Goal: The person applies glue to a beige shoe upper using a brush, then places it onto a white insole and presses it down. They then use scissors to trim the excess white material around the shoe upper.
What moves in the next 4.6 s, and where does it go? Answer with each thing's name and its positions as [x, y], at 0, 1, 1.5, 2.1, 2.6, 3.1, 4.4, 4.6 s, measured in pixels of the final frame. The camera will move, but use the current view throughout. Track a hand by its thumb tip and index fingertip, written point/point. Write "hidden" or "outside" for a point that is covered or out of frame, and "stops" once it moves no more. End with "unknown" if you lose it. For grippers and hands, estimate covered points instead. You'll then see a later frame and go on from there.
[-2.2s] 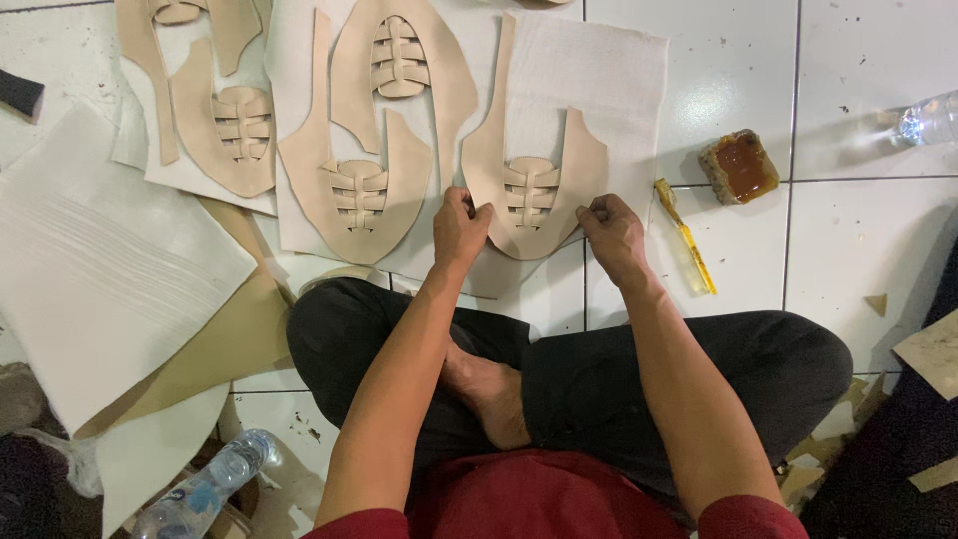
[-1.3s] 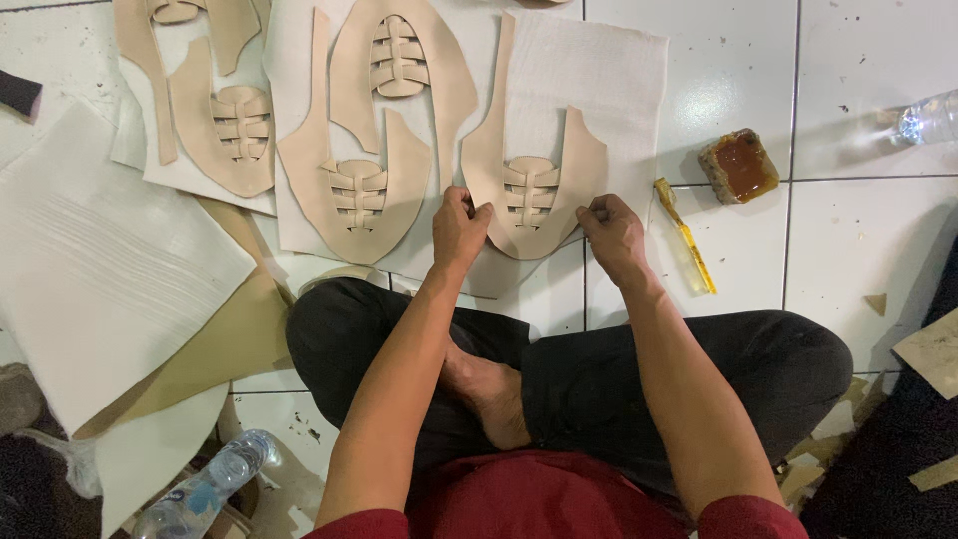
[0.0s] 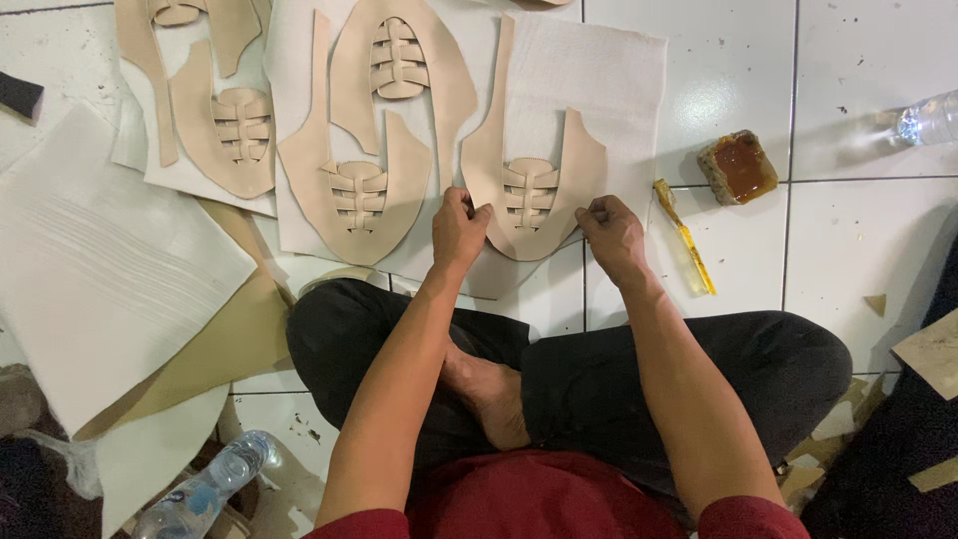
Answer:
left hand: [491, 209]/[471, 202] [483, 207]/[469, 198] [482, 208]/[465, 199] [498, 218]/[499, 209] [545, 249]/[504, 198] [567, 250]/[559, 203] [500, 78]/[484, 42] [540, 156]/[513, 110]
right hand: [583, 211]/[587, 213] [575, 217]/[582, 218] [574, 220]/[586, 220] [579, 219]/[586, 221] [578, 214]/[587, 218] [584, 194]/[593, 185] [562, 204]/[575, 204] [562, 204]/[574, 205]

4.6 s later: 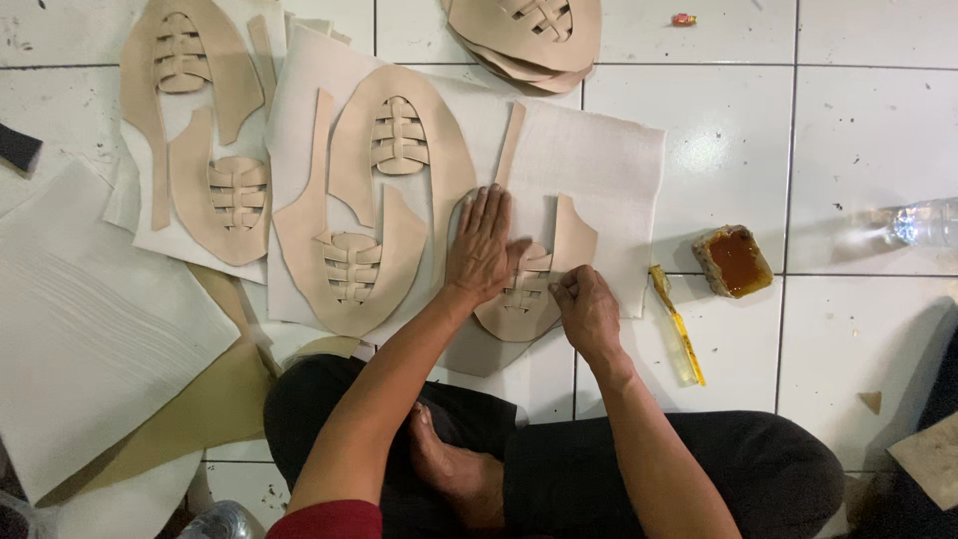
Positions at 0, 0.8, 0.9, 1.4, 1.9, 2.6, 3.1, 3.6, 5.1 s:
white sheet with two beige uppers: [422, 210] [422, 210] [422, 210] [422, 210] [422, 210] [422, 210] [422, 210] [424, 200] [435, 187]
left hand: [533, 242]/[508, 196] [564, 139]/[530, 99] [562, 186]/[528, 142] [585, 265]/[575, 219] [591, 256]/[580, 207] [593, 306]/[582, 252] [535, 278]/[517, 247] [442, 334]/[414, 306] [446, 316]/[441, 316]
right hand: [554, 285]/[567, 285] [553, 288]/[567, 286] [552, 287]/[566, 287] [586, 284]/[586, 283] [585, 332]/[590, 325] [596, 333]/[596, 328] [720, 380]/[733, 368] [759, 531]/[762, 537] [762, 515]/[783, 537]

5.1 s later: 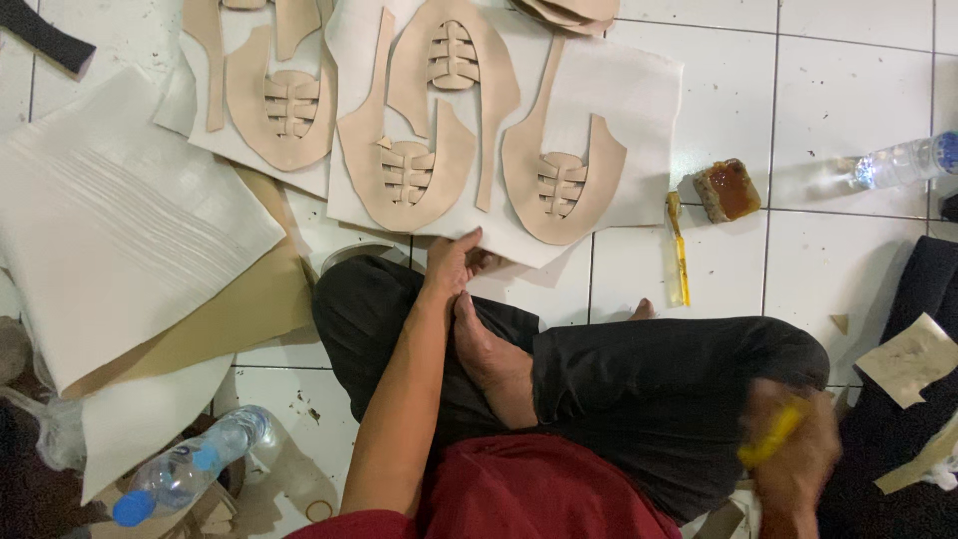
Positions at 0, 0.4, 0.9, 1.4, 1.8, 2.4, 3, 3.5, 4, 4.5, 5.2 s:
yellow-handled scissors: [775, 431] [562, 345] [576, 303] [579, 289] [561, 281] [547, 273] [537, 273] [528, 238] [531, 240] [516, 213] [515, 195]
left hand: [481, 230]/[476, 232] [492, 236]/[484, 231] [492, 239]/[483, 228] [493, 249]/[482, 237] [493, 243]/[480, 233] [495, 242]/[482, 236] [489, 229]/[479, 225] [495, 241]/[490, 243] [488, 234]/[482, 241] [477, 222]/[479, 234] [480, 232]/[475, 236]
right hand: [761, 390]/[779, 407] [574, 335]/[536, 384] [590, 282]/[560, 339] [574, 280]/[576, 322] [553, 272]/[552, 313] [530, 263]/[532, 303] [520, 255]/[505, 277] [516, 249]/[507, 257] [515, 257]/[504, 243] [503, 209]/[483, 208] [501, 186]/[485, 195]

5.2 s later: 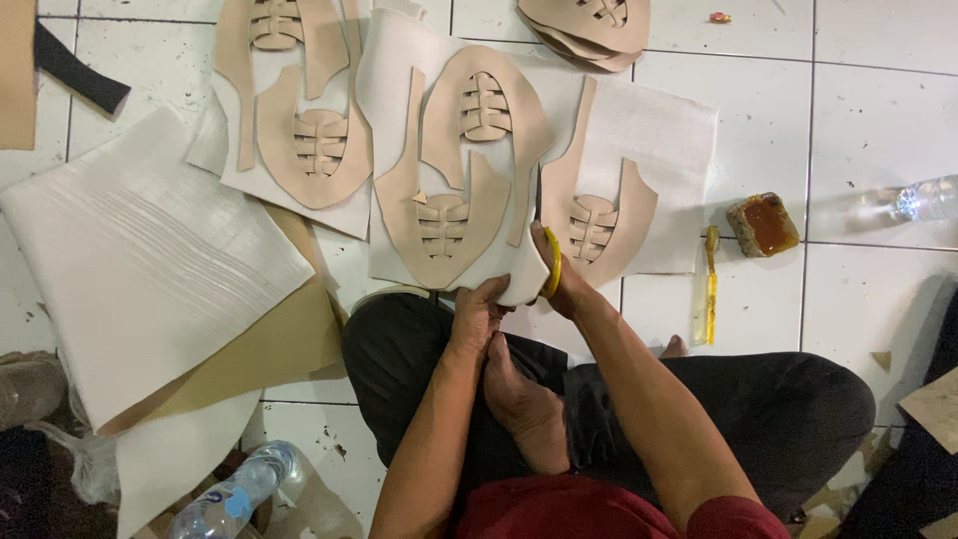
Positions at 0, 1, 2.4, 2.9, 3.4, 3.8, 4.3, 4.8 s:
white sheet with two beige uppers: [479, 172] [472, 163] [473, 168] [470, 165] [478, 174] [486, 181] [493, 197] [585, 123]
yellow-handled scissors: [545, 237] [548, 199] [572, 207] [578, 192] [588, 159] [603, 133] [611, 137] [742, 94]
left hand: [509, 274]/[504, 277] [482, 268]/[490, 257] [465, 278]/[474, 266] [469, 291]/[480, 281] [497, 315]/[490, 300] [482, 313]/[482, 315] [480, 311]/[482, 301] [507, 281]/[513, 264]
right hand: [532, 230]/[513, 235] [537, 162]/[498, 171] [577, 193]/[530, 226] [578, 178]/[553, 217] [582, 142]/[570, 188] [594, 115]/[584, 164] [569, 163]/[592, 163] [698, 84]/[732, 74]

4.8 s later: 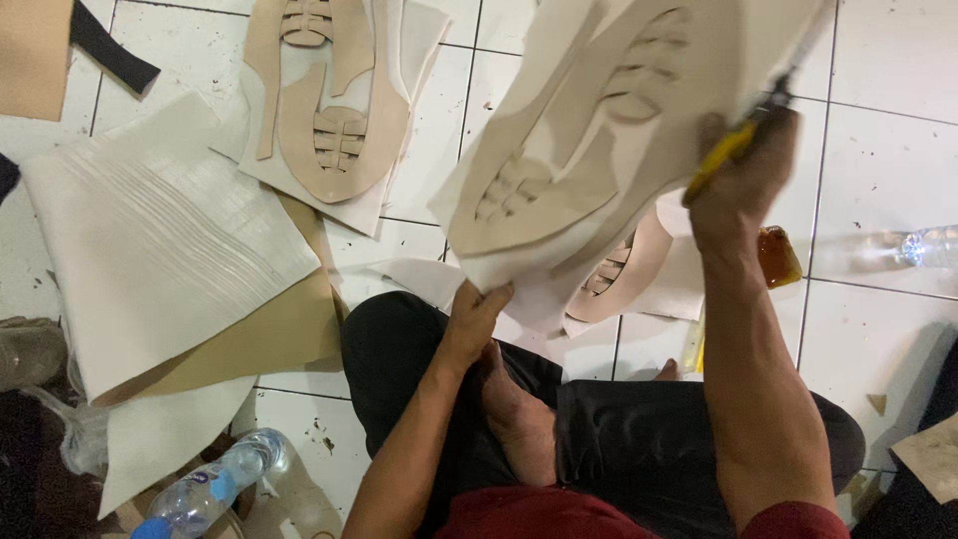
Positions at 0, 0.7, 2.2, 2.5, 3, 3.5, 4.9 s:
white sheet with two beige uppers: [599, 142] [586, 180] [576, 181] [576, 181] [570, 177] [570, 177] [317, 74]
yellow-handled scissors: [753, 127] [591, 300] [523, 280] [516, 262] [493, 249] [613, 308] [673, 309]
small white fabric scrap: hidden hidden hidden hidden [485, 306] [429, 268] [409, 268]
left hand: [509, 289]/[517, 273] [486, 266]/[465, 243] [479, 274]/[463, 236] [474, 275]/[467, 240] [483, 289]/[482, 258] [422, 258]/[405, 228] [253, 161]/[208, 176]
right hand: [711, 114]/[745, 107] [575, 307]/[580, 320] [504, 278]/[523, 315] [503, 264]/[511, 294] [470, 251]/[502, 276] [603, 320]/[604, 337] [661, 305]/[652, 315]

